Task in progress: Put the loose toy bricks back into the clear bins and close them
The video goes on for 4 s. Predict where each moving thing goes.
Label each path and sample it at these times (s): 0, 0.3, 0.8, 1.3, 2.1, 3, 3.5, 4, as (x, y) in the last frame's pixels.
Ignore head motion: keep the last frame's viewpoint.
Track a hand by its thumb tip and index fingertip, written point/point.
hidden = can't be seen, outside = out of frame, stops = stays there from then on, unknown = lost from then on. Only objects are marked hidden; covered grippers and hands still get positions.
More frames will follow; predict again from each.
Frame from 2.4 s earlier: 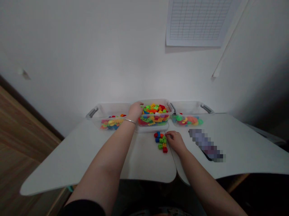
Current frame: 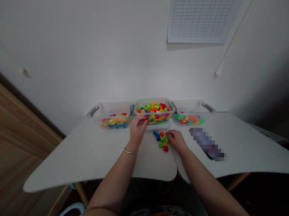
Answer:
small red brick: (146, 119) (143, 103) hidden hidden hidden hidden hidden hidden
light blue brick: (156, 134) (156, 134) (156, 134) (156, 134) (155, 136) (145, 103) (149, 108) (149, 111)
left hand: (146, 120)/(146, 119) (142, 105)/(142, 104) (144, 105)/(143, 101) (155, 128)/(161, 126) (153, 137)/(156, 134) (146, 105)/(146, 99) (151, 109)/(151, 106) (151, 109)/(152, 106)

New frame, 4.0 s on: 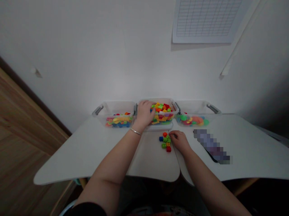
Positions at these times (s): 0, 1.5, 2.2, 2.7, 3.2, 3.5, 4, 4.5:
dark blue brick: (161, 139) (157, 137) (148, 113) (148, 108) hidden hidden hidden hidden
orange brick: (165, 134) (165, 134) (165, 134) (165, 134) (165, 134) (165, 134) (161, 135) (158, 137)
left hand: (154, 109)/(156, 106) (156, 138)/(159, 135) (150, 115)/(148, 111) (150, 110)/(151, 106) (154, 110)/(155, 106) (163, 122)/(166, 117) (163, 138)/(169, 134) (157, 136)/(157, 135)

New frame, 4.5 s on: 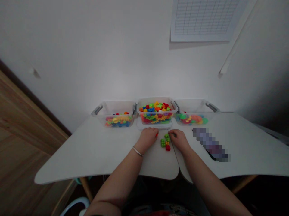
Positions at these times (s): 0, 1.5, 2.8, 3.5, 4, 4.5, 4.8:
orange brick: (157, 136) (144, 102) hidden hidden hidden hidden hidden
lime green brick: (163, 141) (163, 141) (163, 141) (156, 140) (152, 123) (150, 103) (151, 104)
left hand: (156, 135)/(157, 134) (144, 104)/(145, 101) (164, 147)/(165, 141) (156, 143)/(157, 138) (151, 126)/(152, 122) (150, 105)/(152, 101) (149, 106)/(152, 102)

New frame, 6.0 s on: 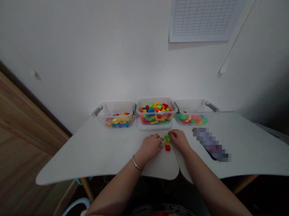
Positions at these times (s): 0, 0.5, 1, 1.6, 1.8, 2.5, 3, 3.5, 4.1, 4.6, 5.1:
lime green square brick: (160, 144) (156, 135) (152, 125) (142, 101) (143, 105) hidden hidden hidden hidden hidden hidden
lime green brick: (167, 136) (167, 136) (167, 136) (167, 136) (167, 136) (167, 136) hidden hidden (156, 133) (146, 106) hidden
left hand: (161, 145)/(164, 140) (159, 144)/(163, 141) (152, 127)/(153, 123) (143, 103)/(143, 101) (144, 106)/(144, 105) (161, 120)/(164, 119) (166, 140)/(169, 138) (158, 138)/(160, 137) (155, 133)/(158, 131) (147, 105)/(146, 103) (155, 108)/(155, 108)
right hand: (170, 134)/(168, 134) (170, 134)/(168, 134) (170, 134)/(168, 134) (171, 134)/(168, 134) (171, 134)/(168, 134) (172, 134)/(168, 133) (173, 135)/(168, 133) (173, 135)/(171, 131) (172, 136)/(172, 129) stops

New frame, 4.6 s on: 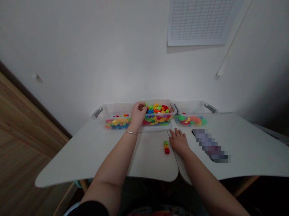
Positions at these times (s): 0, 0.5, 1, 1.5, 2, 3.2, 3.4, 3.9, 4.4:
left hand: (146, 107)/(145, 105) (154, 110)/(154, 110) (164, 130)/(167, 130) (161, 144)/(165, 143) (155, 140)/(157, 140) (153, 111)/(153, 108) (154, 111)/(153, 109) (156, 120)/(158, 116) (167, 152)/(169, 149)

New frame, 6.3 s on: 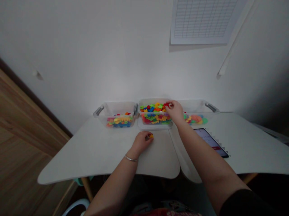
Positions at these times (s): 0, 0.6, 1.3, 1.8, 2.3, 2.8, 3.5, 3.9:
yellow brick: (151, 136) (152, 135) (154, 136) (158, 131) (167, 105) hidden hidden hidden
left hand: (151, 138)/(152, 135) (151, 137)/(151, 132) (152, 138)/(152, 133) (147, 135)/(149, 132) (144, 137)/(145, 131) (145, 138)/(145, 130) (144, 130)/(140, 120) (142, 119)/(137, 112)
right hand: (167, 106)/(166, 103) (171, 111)/(170, 110) (155, 140)/(154, 135) (158, 133)/(158, 131) (165, 107)/(166, 105) (170, 110)/(169, 106) (175, 110)/(174, 113) (174, 111)/(175, 114)

